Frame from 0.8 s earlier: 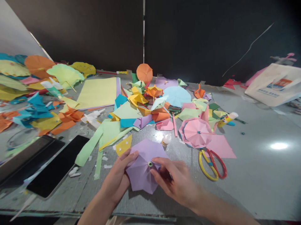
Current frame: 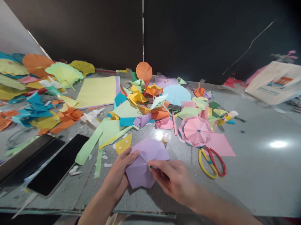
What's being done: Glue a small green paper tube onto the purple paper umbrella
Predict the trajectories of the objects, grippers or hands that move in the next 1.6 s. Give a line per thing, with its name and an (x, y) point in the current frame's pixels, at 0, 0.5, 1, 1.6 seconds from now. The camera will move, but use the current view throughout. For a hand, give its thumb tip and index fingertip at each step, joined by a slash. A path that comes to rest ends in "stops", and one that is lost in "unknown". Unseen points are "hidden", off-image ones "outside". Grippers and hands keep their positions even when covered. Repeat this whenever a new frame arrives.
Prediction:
small green paper tube: (150, 166) (146, 161) stops
right hand: (154, 169)/(148, 166) (154, 176)/(146, 163) (155, 175)/(145, 162) (155, 175)/(145, 160)

